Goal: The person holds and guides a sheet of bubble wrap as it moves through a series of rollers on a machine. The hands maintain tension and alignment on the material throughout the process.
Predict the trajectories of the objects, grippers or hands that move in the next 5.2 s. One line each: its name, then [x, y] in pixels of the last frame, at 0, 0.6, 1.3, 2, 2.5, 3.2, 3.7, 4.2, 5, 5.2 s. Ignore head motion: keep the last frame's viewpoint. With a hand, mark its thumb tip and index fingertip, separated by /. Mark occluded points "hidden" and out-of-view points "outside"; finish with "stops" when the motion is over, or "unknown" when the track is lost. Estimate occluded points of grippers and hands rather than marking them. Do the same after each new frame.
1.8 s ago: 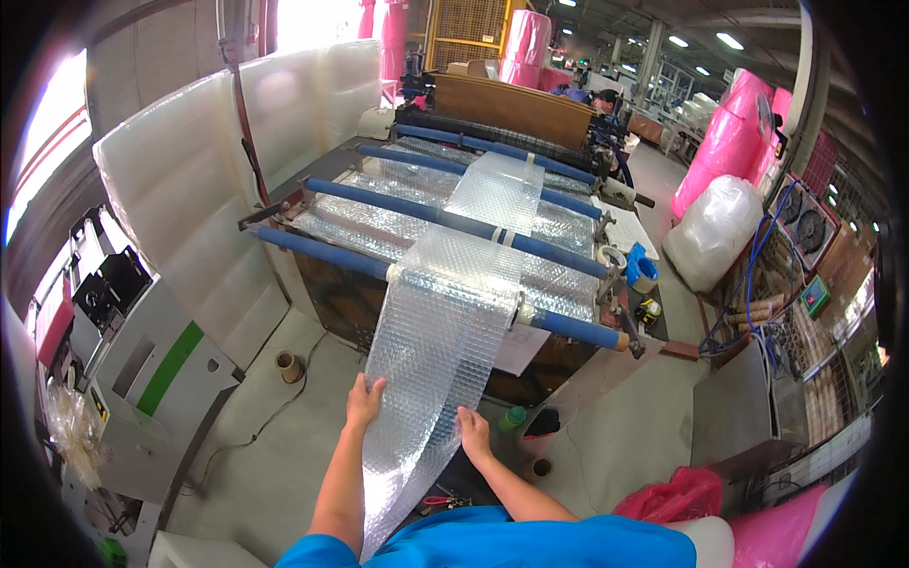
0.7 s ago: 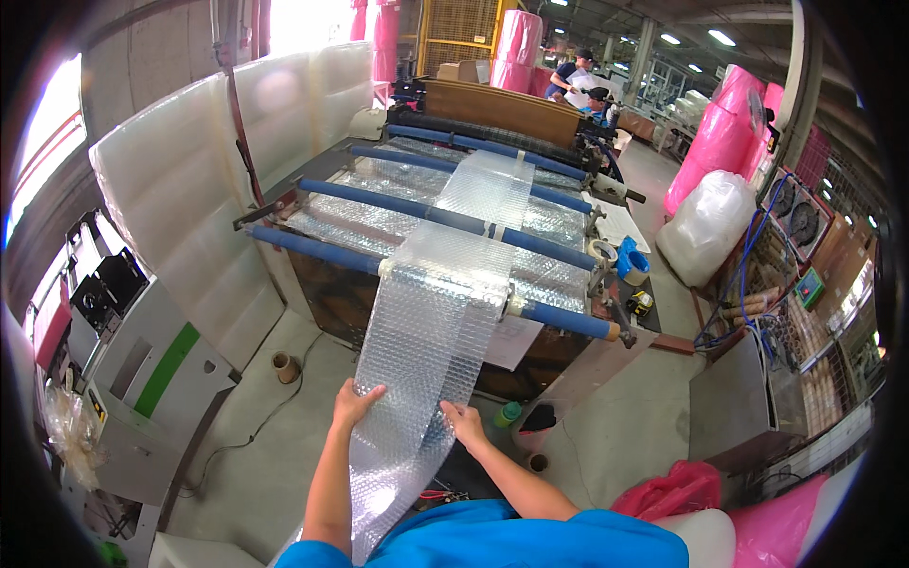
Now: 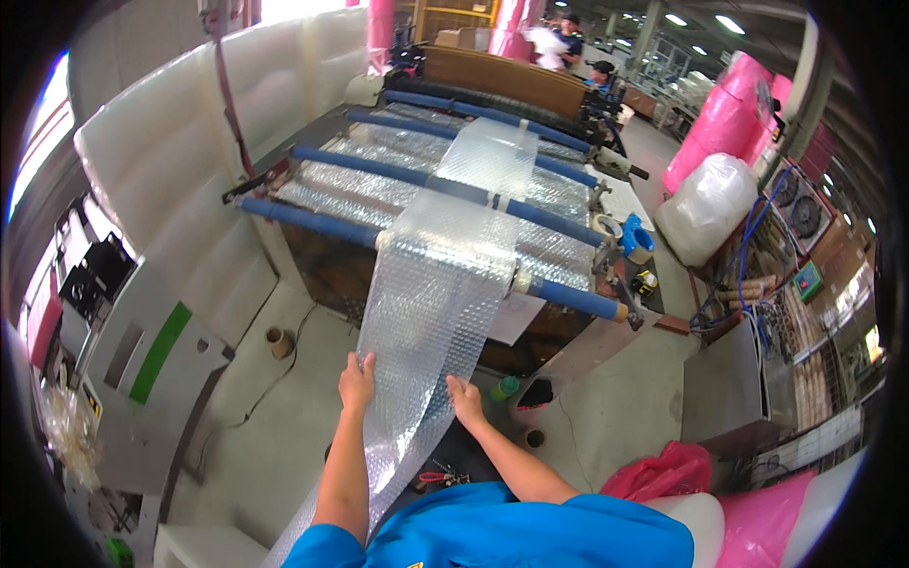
clear bubble wrap sheet: [430, 318] [425, 312] [423, 314] [423, 302] [412, 326] [427, 315] [427, 315] [427, 317] [428, 308] [420, 319]
left hand: [370, 358]/[356, 359] [384, 364]/[358, 365] [384, 369]/[361, 368] [394, 285]/[370, 283] [339, 381]/[327, 383] [374, 360]/[362, 366] [374, 363]/[363, 367] [373, 369]/[364, 370] [392, 314]/[365, 314] [363, 360]/[341, 360]
right hand: [450, 379]/[449, 395] [442, 381]/[442, 391] [447, 384]/[447, 401] [472, 306]/[466, 318] [436, 403]/[434, 423] [447, 373]/[449, 391] [446, 377]/[447, 394] [445, 384]/[444, 401] [453, 331]/[450, 338] [436, 384]/[435, 393]

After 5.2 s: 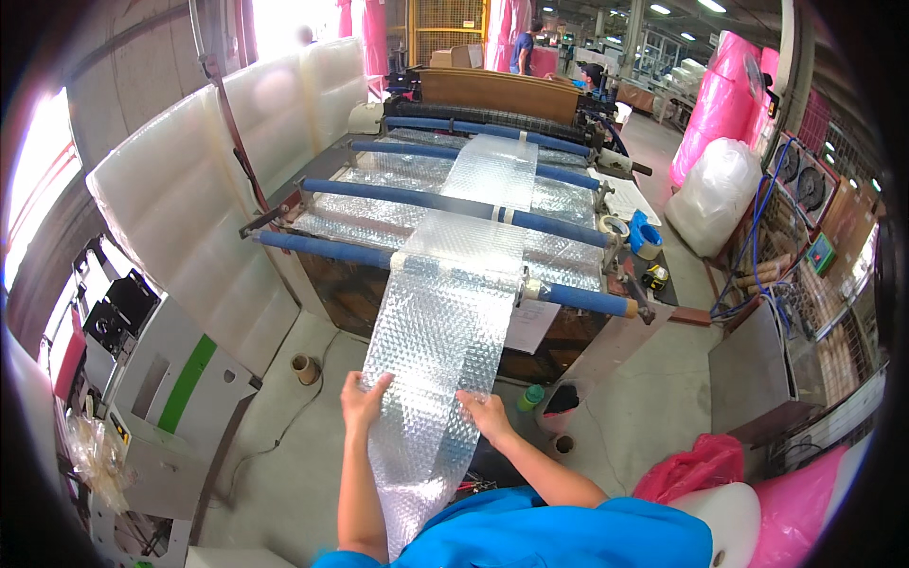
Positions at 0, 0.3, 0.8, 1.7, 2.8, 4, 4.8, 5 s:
left hand: [387, 377]/[367, 378] [379, 374]/[363, 377] [401, 368]/[385, 378] [399, 367]/[388, 377] [400, 379]/[379, 375] [401, 375]/[390, 380] [401, 379]/[389, 386] [402, 370]/[390, 373]
right hand: [459, 394]/[459, 404] [460, 397]/[460, 411] [470, 382]/[467, 394] [470, 382]/[466, 396] [466, 385]/[466, 402] [474, 383]/[477, 395] stops

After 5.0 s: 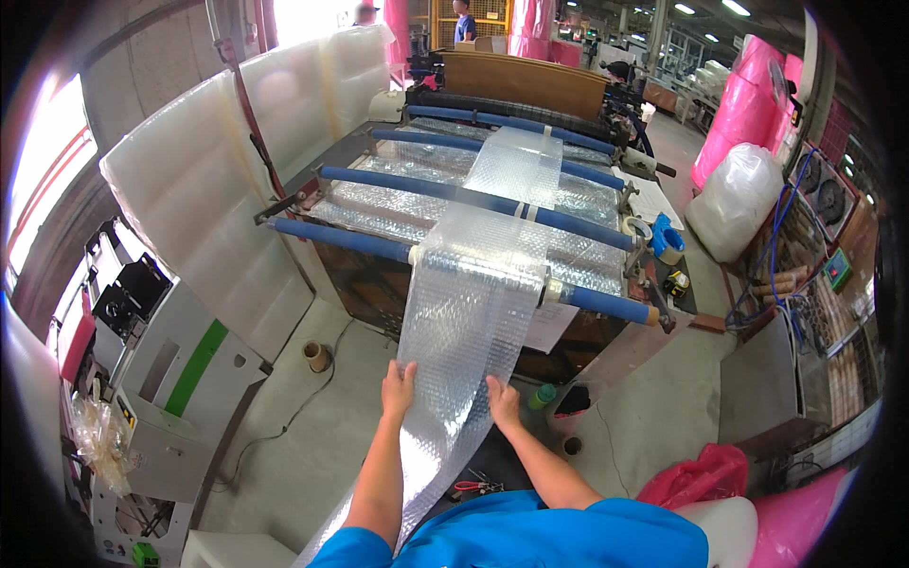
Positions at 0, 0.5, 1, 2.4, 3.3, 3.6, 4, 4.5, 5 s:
left hand: [415, 365]/[402, 367] [432, 286]/[414, 289] [407, 374]/[386, 367] [410, 362]/[396, 372] [430, 284]/[409, 288] [424, 344]/[404, 345] [388, 353]/[377, 359] [409, 350]/[401, 356] [409, 351]/[401, 356]
right hand: [490, 378]/[489, 389] [513, 311]/[507, 326] [479, 403]/[479, 421] [486, 390]/[488, 404] [512, 317]/[505, 336] [488, 366]/[486, 381] [481, 396]/[478, 416] [486, 380]/[488, 393] [487, 380]/[487, 392]

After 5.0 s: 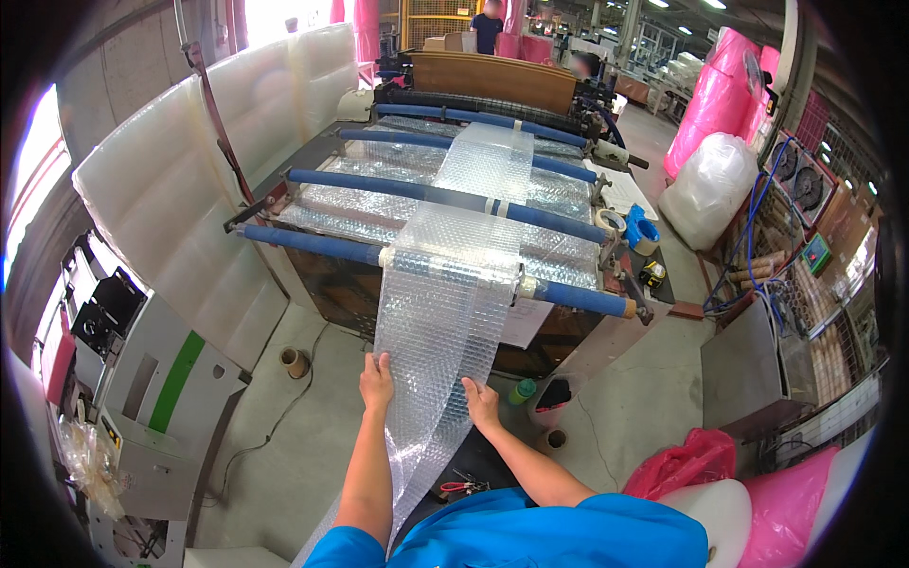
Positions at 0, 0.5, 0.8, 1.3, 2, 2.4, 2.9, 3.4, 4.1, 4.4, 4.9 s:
left hand: [386, 355]/[378, 360] [385, 356]/[378, 360] [387, 350]/[380, 353] [402, 290]/[379, 295] [375, 384]/[362, 386] [388, 370]/[377, 375] [382, 372]/[375, 377] [383, 372]/[378, 377] [398, 300]/[386, 301] [400, 340]/[376, 332] [361, 383]/[350, 388]
right hand: [466, 380]/[466, 391] [464, 381]/[466, 392] [467, 376]/[469, 389] [486, 304]/[485, 314] [459, 396]/[460, 412] [464, 381]/[467, 395] [464, 384]/[466, 400] [463, 384]/[463, 398] [485, 315]/[485, 333] [479, 337]/[473, 350] [457, 412]/[455, 432]

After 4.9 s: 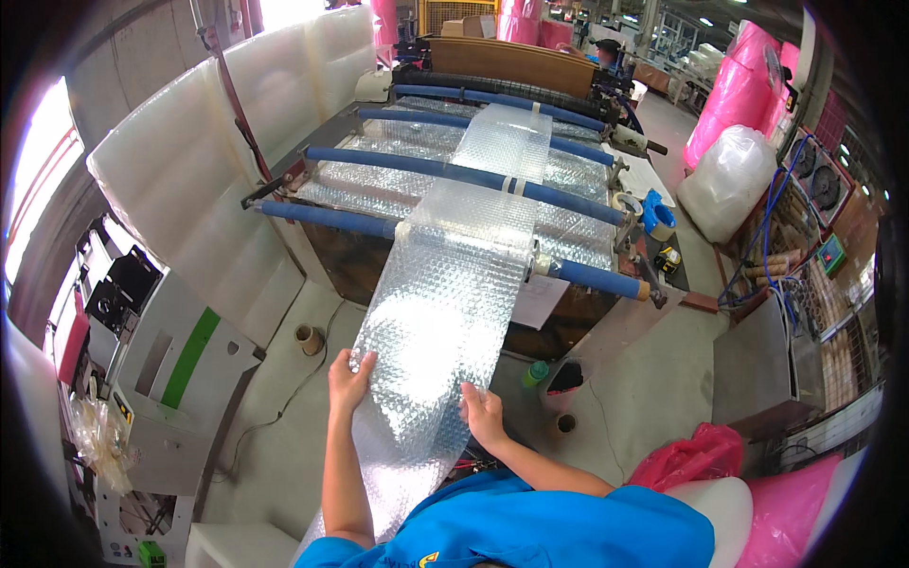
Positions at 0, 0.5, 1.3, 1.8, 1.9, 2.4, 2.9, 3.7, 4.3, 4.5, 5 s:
left hand: [373, 357]/[363, 362] [387, 352]/[379, 364] [395, 347]/[386, 353] [400, 336]/[387, 338] [405, 310]/[392, 313] [410, 332]/[390, 327] [402, 346]/[389, 344] [404, 343]/[391, 343] [406, 343]/[392, 341] [403, 347]/[390, 349] [415, 269]/[397, 273]
right hand: [468, 388]/[465, 409] [473, 375]/[475, 390] [476, 367]/[478, 378] [480, 359]/[479, 373] [488, 335]/[487, 351] [503, 331]/[507, 333] [527, 248]/[530, 236] [530, 247]/[537, 237] [486, 343]/[509, 335] [461, 395]/[455, 400] [486, 318]/[480, 328]

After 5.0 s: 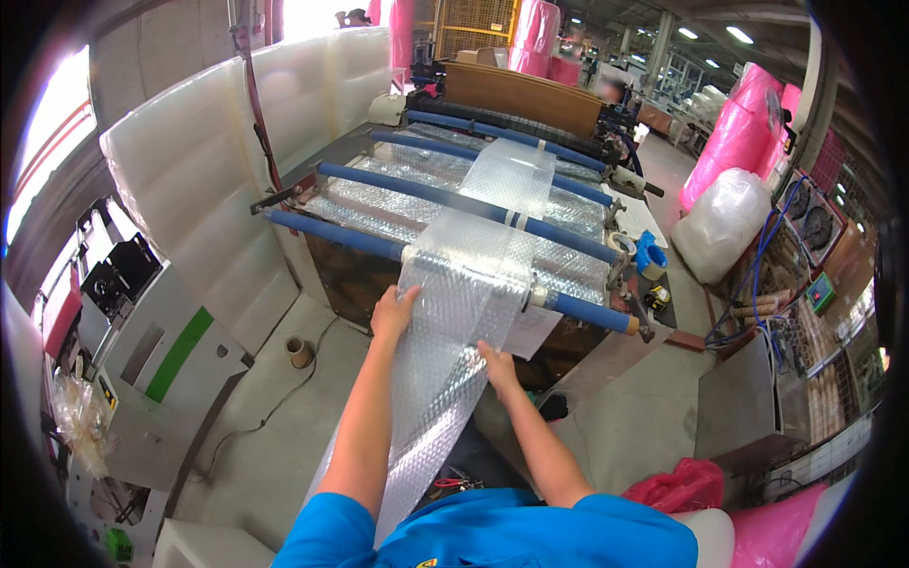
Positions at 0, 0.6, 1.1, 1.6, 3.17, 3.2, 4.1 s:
clear bubble wrap sheet: [453, 321] [434, 333] [438, 333] [440, 331] [449, 323] stops
left hand: [416, 291]/[397, 293] [377, 371]/[358, 371] [372, 365]/[366, 375] [357, 370]/[358, 386] [411, 296]/[398, 308] [410, 309]/[395, 317] [392, 379]/[384, 377]
right hand: [480, 344]/[473, 353] [447, 416]/[445, 423] [451, 409]/[452, 422] [505, 346]/[507, 345] [494, 334]/[488, 341] [488, 343]/[482, 350] [473, 394]/[474, 389]

